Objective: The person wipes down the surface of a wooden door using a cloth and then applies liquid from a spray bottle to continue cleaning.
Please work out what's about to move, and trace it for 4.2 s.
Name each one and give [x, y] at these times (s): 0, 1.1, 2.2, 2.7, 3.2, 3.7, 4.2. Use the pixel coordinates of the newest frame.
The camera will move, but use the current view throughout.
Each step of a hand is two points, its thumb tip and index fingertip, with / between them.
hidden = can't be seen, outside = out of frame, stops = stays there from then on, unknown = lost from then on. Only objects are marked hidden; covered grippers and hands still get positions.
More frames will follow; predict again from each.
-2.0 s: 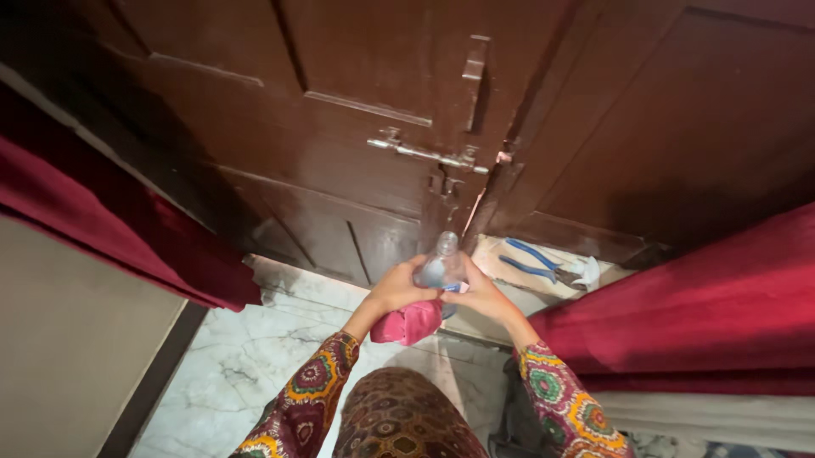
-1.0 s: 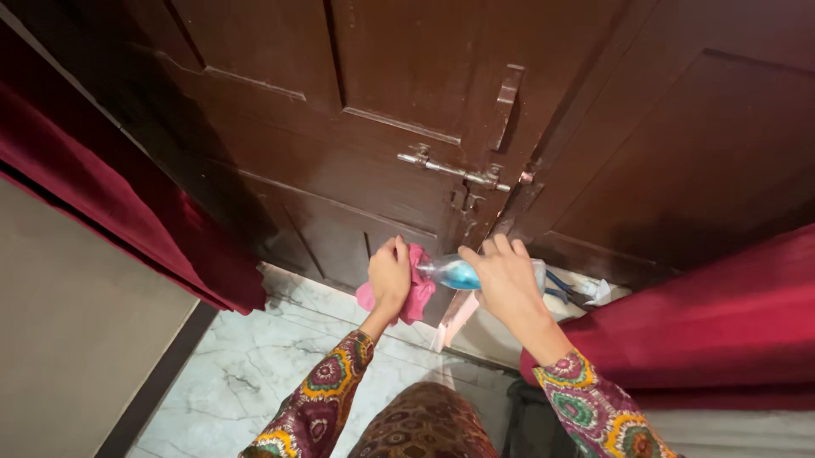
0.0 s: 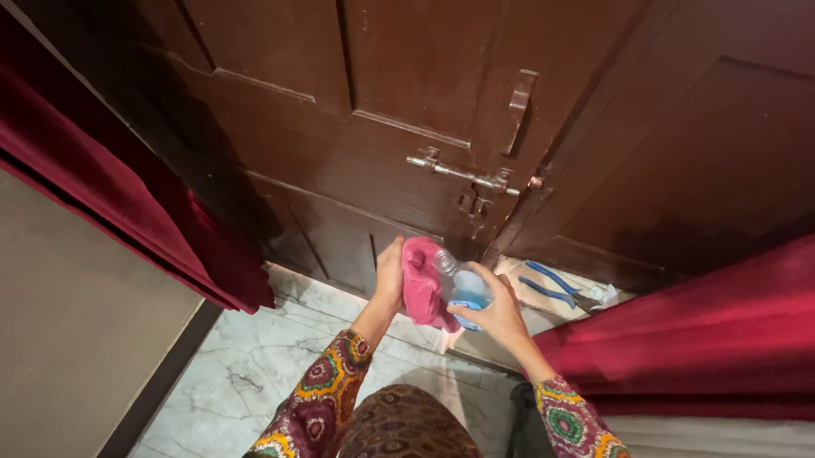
pink cloth: [424, 282] [447, 318] [421, 322] [385, 318] [369, 322] [351, 331] [358, 333]
clear plastic bottle of blue cleaner: [466, 293] [472, 261] [446, 266] [408, 258] [392, 268] [383, 283] [389, 285]
white spray trigger head with tube: [604, 296] [599, 295] [623, 280] [564, 219] [390, 214] [391, 251] [390, 255]
left hand: [400, 238]/[418, 243] [475, 287]/[467, 261] [447, 291]/[433, 264] [408, 287]/[397, 259] [389, 294]/[381, 267] [376, 307]/[366, 278] [383, 308]/[375, 279]
right hand: [452, 309]/[472, 263] [577, 287]/[581, 277] [609, 289]/[619, 272] [557, 235]/[556, 218] [414, 242]/[401, 234] [408, 261]/[391, 245] [408, 260]/[390, 234]

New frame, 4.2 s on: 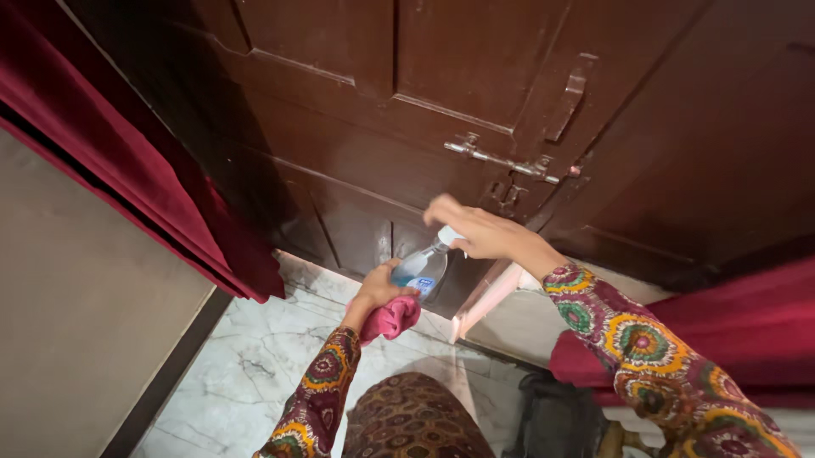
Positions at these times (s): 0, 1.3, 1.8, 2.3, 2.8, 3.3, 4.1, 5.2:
pink cloth: [390, 318] [395, 316] [386, 321] [400, 315] [417, 309] [432, 308] [466, 304] [492, 316]
clear plastic bottle of blue cleaner: [420, 271] [425, 267] [422, 277] [430, 266] [437, 258] [454, 256] [501, 256] [663, 292]
white spray trigger head with tube: [452, 237] [468, 235] [467, 243] [473, 215] [481, 205] [498, 201] [573, 218] [740, 267]
left hand: [416, 293]/[406, 266] [421, 287]/[406, 255] [415, 298]/[406, 266] [428, 283]/[415, 252] [440, 275]/[424, 251] [456, 275]/[445, 250] [499, 279]/[484, 241] [524, 293]/[516, 265]
right hand: [451, 245]/[435, 219] [491, 260]/[440, 232] [458, 260]/[466, 244] [458, 235]/[469, 209] [461, 222]/[474, 195] [477, 223]/[508, 194] [542, 237]/[575, 225] [693, 280]/[734, 274]

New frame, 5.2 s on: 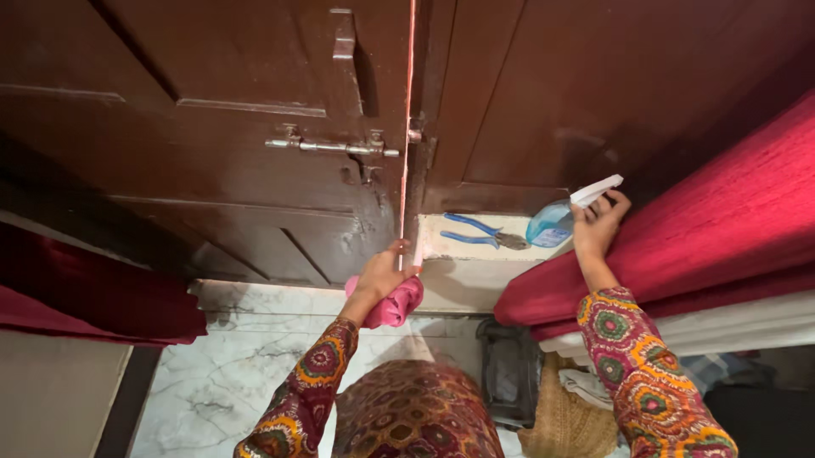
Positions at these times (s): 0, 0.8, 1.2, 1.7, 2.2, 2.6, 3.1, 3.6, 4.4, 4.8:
pink cloth: [393, 303] [353, 286] [256, 308] [208, 327] [177, 228] [206, 204] [181, 216] [118, 214] [122, 203] [56, 198]
left hand: [418, 270]/[407, 242] [333, 245]/[334, 240] [200, 295]/[224, 288] [186, 308]/[197, 293] [147, 278]/[156, 275] [131, 253]/[127, 247] [82, 211]/[55, 198] [56, 212]/[64, 196] [43, 209]/[58, 198] [37, 205]/[54, 198]
right hand: [574, 207]/[606, 191] [391, 287]/[396, 266] [287, 310]/[276, 292] [204, 331]/[203, 307] [179, 232]/[169, 206] [212, 219]/[199, 195] [171, 218]/[168, 200] [94, 219]/[93, 201] [108, 216]/[101, 194] [41, 214]/[32, 191]

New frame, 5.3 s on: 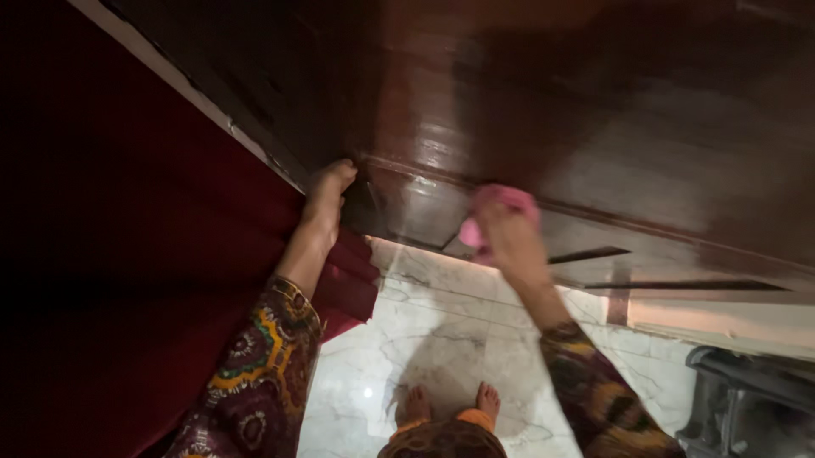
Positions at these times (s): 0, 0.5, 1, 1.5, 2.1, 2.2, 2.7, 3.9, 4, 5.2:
pink cloth: [499, 214] [473, 220] [431, 200] [574, 231] [579, 235] [596, 240] [711, 274] [762, 281] [796, 290] outside
left hand: [350, 170]/[352, 160] [345, 174]/[352, 165] [350, 171]/[352, 162] [415, 207]/[382, 173] [520, 277]/[548, 218] [520, 272]/[552, 219] [582, 256]/[661, 232] [604, 238]/[626, 191] [603, 237]/[626, 192] [660, 227]/[767, 227]
right hand: [491, 240]/[488, 205] [428, 218]/[430, 182] [440, 214]/[417, 180] [552, 253]/[565, 218] [556, 255]/[556, 225] [578, 273]/[580, 233] [736, 287]/[744, 263] [766, 285]/[765, 260] [802, 296]/[805, 268] outside

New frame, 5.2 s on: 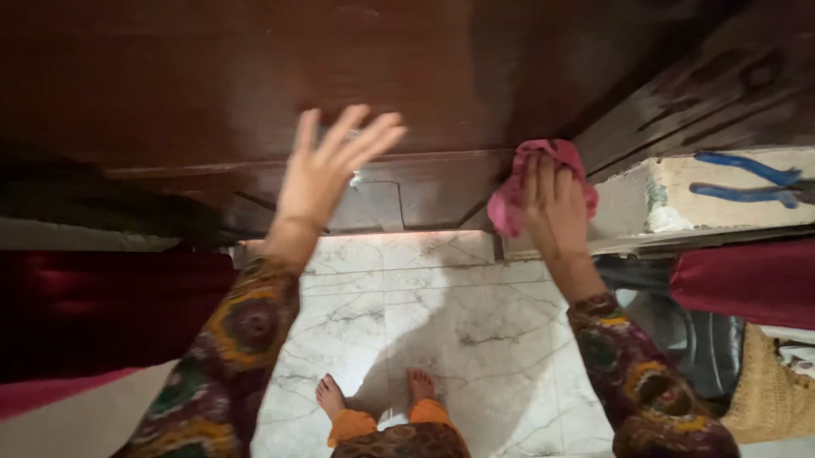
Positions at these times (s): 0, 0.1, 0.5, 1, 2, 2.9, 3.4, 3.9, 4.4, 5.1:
pink cloth: [542, 184] [538, 186] [457, 182] [539, 182] [451, 197] [489, 183] [515, 190] [532, 188] [514, 192] [491, 182]
left hand: [321, 156]/[400, 128] [350, 140]/[447, 130] [375, 132]/[465, 126] [368, 129]/[464, 128] [376, 133]/[464, 133] [371, 134]/[459, 135] stops
right hand: [536, 190]/[539, 152] [528, 189]/[538, 152] [451, 197]/[459, 163] [540, 192]/[542, 157] [416, 202]/[427, 172] [465, 196]/[480, 167] [534, 191]/[542, 156] [530, 189]/[543, 155] [517, 197]/[537, 156] [482, 202]/[521, 157]

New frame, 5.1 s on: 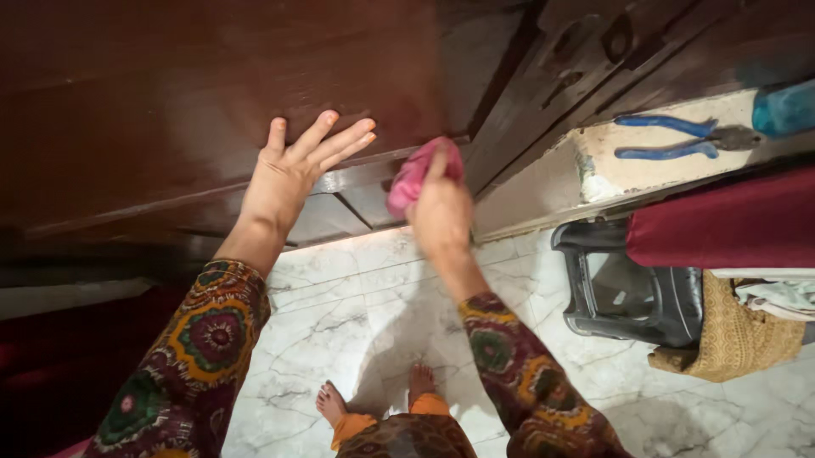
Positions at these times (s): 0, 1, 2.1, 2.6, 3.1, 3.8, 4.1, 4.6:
pink cloth: [425, 176] [397, 194] [392, 184] [460, 169] [373, 196] [444, 168] [401, 184] [460, 178]
right hand: [420, 198]/[449, 146] [410, 202]/[406, 161] [370, 191]/[371, 174] [443, 177]/[447, 149] [340, 208]/[339, 178] [428, 190]/[446, 149] [392, 199]/[397, 159] [451, 184]/[450, 144]

